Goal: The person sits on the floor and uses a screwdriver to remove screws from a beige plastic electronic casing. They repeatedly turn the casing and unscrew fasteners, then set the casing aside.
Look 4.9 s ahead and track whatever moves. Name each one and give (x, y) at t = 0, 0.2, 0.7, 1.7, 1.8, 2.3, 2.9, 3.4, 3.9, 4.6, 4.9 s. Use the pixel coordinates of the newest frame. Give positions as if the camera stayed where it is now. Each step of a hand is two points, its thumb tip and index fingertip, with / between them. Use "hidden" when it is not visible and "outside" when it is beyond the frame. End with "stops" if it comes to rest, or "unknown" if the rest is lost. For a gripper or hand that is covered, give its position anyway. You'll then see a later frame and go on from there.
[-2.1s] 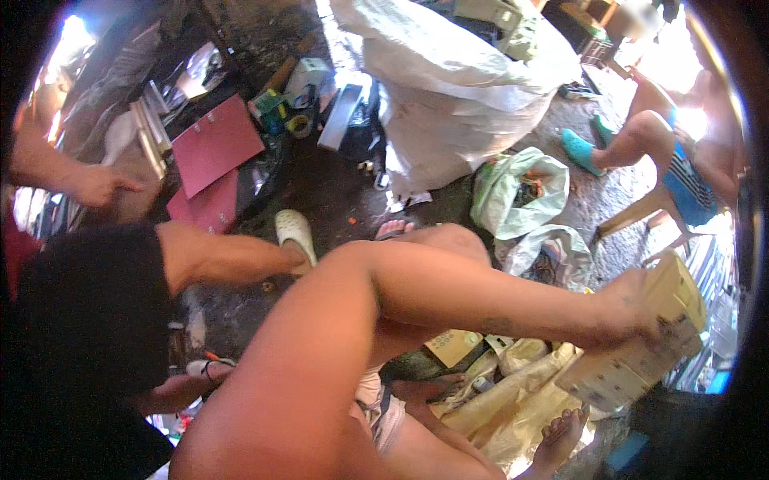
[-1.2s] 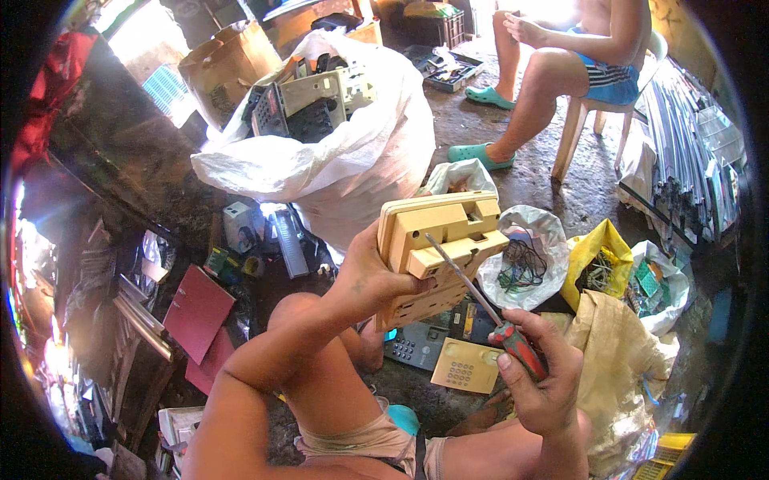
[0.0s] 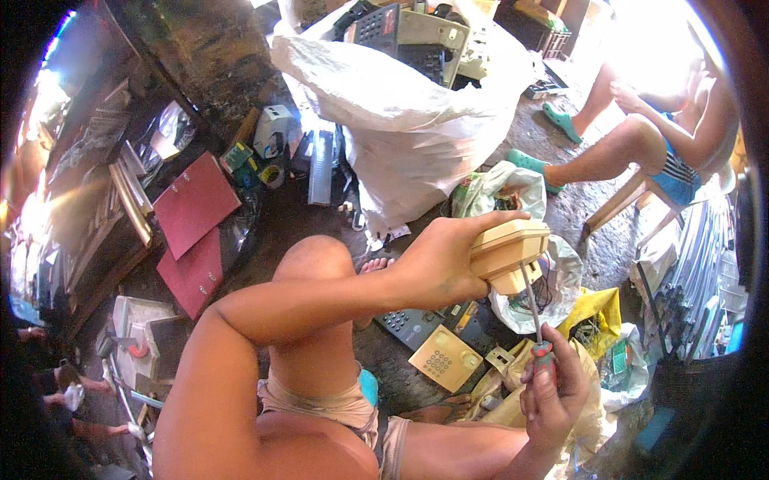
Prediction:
beige plastic telephone casing: (511, 253) (507, 256) (510, 257) (512, 260) (512, 259) (512, 265) (497, 273) (496, 293) (505, 301) (513, 285) (525, 245)
red and grey screwdriver: (540, 338) (537, 341) (534, 343) (531, 351) (527, 349) (530, 350) (519, 330) (546, 365) (548, 376) (544, 383) hidden
left hand: (489, 285)/(520, 214) (481, 282)/(519, 219) (481, 284)/(525, 219) (487, 293)/(522, 225) (490, 294)/(524, 224) (488, 299)/(533, 227) (474, 305)/(512, 243) (484, 308)/(505, 221) (495, 324)/(519, 231) (495, 315)/(532, 254) (516, 280)/(528, 242)
right hand: (543, 367)/(552, 329) (537, 367)/(548, 329) (539, 368)/(537, 332) (554, 368)/(523, 338) (537, 372)/(522, 338) (530, 380)/(540, 336) (517, 370)/(522, 337) (535, 397)/(564, 366) (541, 402)/(567, 377) (542, 406)/(565, 376) (558, 345)/(578, 326)

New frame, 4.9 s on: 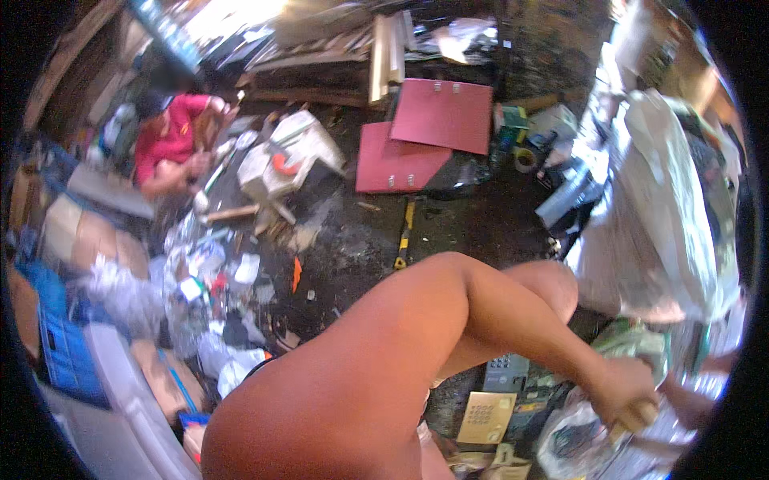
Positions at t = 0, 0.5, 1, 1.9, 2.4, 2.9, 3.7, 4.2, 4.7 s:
beige plastic telephone casing: (633, 416) (655, 388) (655, 391) (656, 390) (656, 388) (656, 393) (661, 393) (653, 398) (662, 389)
left hand: (606, 431)/(636, 416) (629, 397)/(654, 380) (629, 401)/(654, 382) (632, 400)/(658, 378) (631, 393)/(656, 375) (630, 400)/(655, 384) (635, 396)/(655, 383) (626, 400)/(649, 386) (635, 395)/(658, 381)
right hand: outside (600, 464)/(610, 465) (602, 465)/(606, 464) (602, 476)/(600, 463) (608, 460)/(618, 454) (608, 475)/(614, 455) (614, 463)/(614, 448) (602, 473)/(597, 462) (607, 474)/(617, 450)

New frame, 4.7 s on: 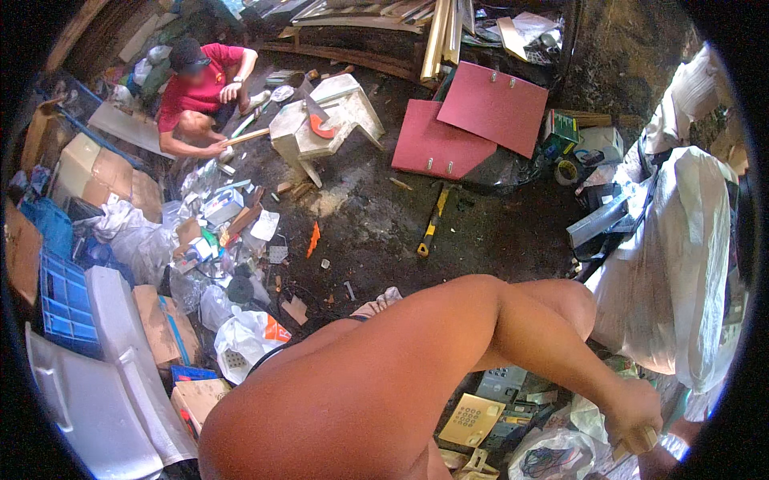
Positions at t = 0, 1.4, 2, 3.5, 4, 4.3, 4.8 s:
beige plastic telephone casing: (636, 442) (629, 444) (630, 443) (591, 457) stops
left hand: (612, 439)/(635, 433) (610, 443)/(628, 432) (615, 450)/(625, 438) (570, 447)/(622, 451) (570, 456)/(619, 462) (570, 453)/(615, 467) (568, 453)/(616, 459)

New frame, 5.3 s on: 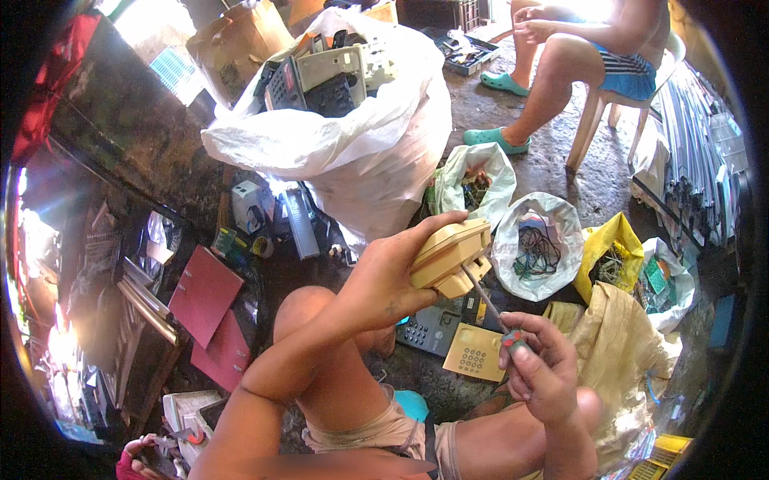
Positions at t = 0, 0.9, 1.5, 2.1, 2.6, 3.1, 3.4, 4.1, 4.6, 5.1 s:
beige plastic telephone casing: (452, 256) (455, 252) (460, 261) (454, 256) (459, 251) (465, 264) (438, 279) (455, 286) (461, 263) (460, 261)
red and grey screwdriver: (505, 329) (512, 325) (514, 328) (506, 331) (507, 326) (517, 319) (544, 327) (524, 339) (518, 337) (516, 333)
left hand: (442, 293)/(457, 212) (448, 290)/(459, 213) (451, 295)/(460, 222) (434, 290)/(460, 217) (446, 288)/(458, 212) (455, 298)/(466, 225) (432, 290)/(433, 208) (445, 299)/(442, 230) (440, 296)/(454, 228) (442, 295)/(455, 225)
right hand: (518, 349)/(505, 316) (553, 340)/(510, 316) (526, 358)/(523, 308) (515, 357)/(507, 328) (514, 353)/(510, 323) (530, 346)/(535, 314) (544, 356)/(570, 325) (523, 362)/(540, 327) (517, 362)/(534, 325) (513, 358)/(531, 319)

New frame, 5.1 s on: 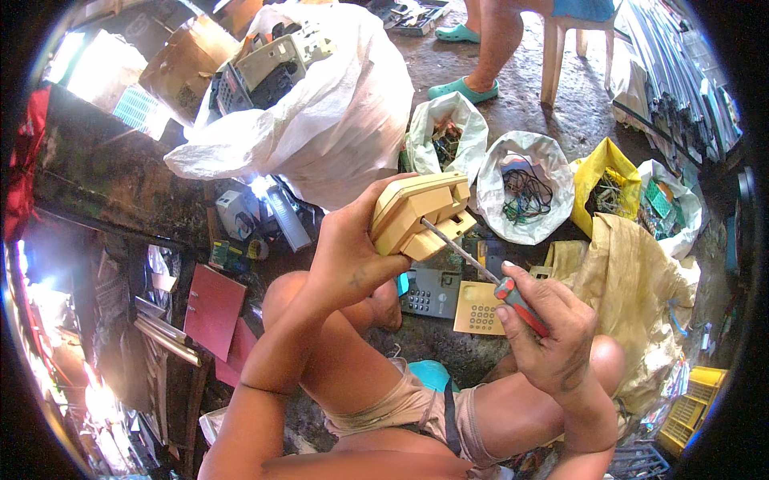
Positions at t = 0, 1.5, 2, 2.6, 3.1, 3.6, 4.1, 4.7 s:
beige plastic telephone casing: (422, 215) (419, 213) (443, 235) (450, 248) (451, 242) (449, 245) (457, 246) (495, 235)
red and grey screwdriver: (496, 282) (492, 279) (461, 256) hidden hidden hidden (475, 276) (507, 275)
left hand: (412, 255)/(406, 178) (411, 249)/(403, 175) (427, 274)/(437, 199) (431, 286)/(450, 211) (433, 281)/(450, 205) (430, 281)/(445, 210) (442, 280)/(453, 214) (471, 271)/(498, 203)
right hand: (500, 311)/(509, 263) (497, 309)/(505, 264) (482, 320)/(475, 252) (487, 316)/(473, 251) (484, 309)/(476, 245) (482, 315)/(473, 249) (493, 305)/(479, 267) (514, 296)/(508, 297)

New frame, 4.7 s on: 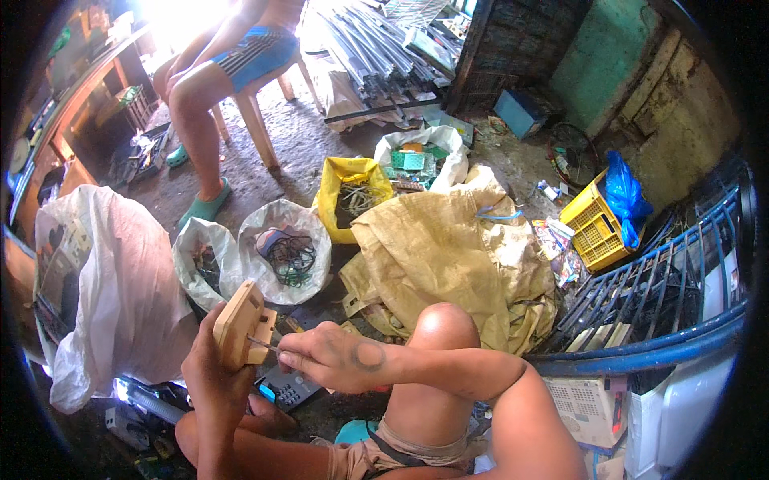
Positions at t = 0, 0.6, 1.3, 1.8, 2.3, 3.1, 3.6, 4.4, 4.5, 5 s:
beige plastic telephone casing: (244, 326) (248, 319) (246, 324) (270, 331) (271, 337) (257, 347) (244, 337) (222, 335) (205, 330) (182, 327)
red and grey screwdriver: (269, 347) (316, 362) (267, 335) (301, 345) (334, 353) (332, 372) (319, 376) (306, 340) (284, 338) (254, 335)
left hand: (254, 361)/(226, 306) (260, 354)/(227, 295) (249, 355)/(224, 295) (268, 362)/(284, 326) (271, 366)/(267, 312) (258, 365)/(226, 315) (260, 368)/(219, 317) (235, 369)/(189, 313) (221, 363)/(174, 310) (204, 361)/(150, 311)
right hand: (283, 357)/(289, 358) (287, 355)/(290, 370) (274, 343)/(278, 341) (305, 358)/(311, 355) (351, 372)/(340, 351) (350, 387)/(331, 356) (346, 392)/(319, 361) (330, 352)/(316, 331) (306, 350)/(295, 327) (274, 340)/(254, 324)

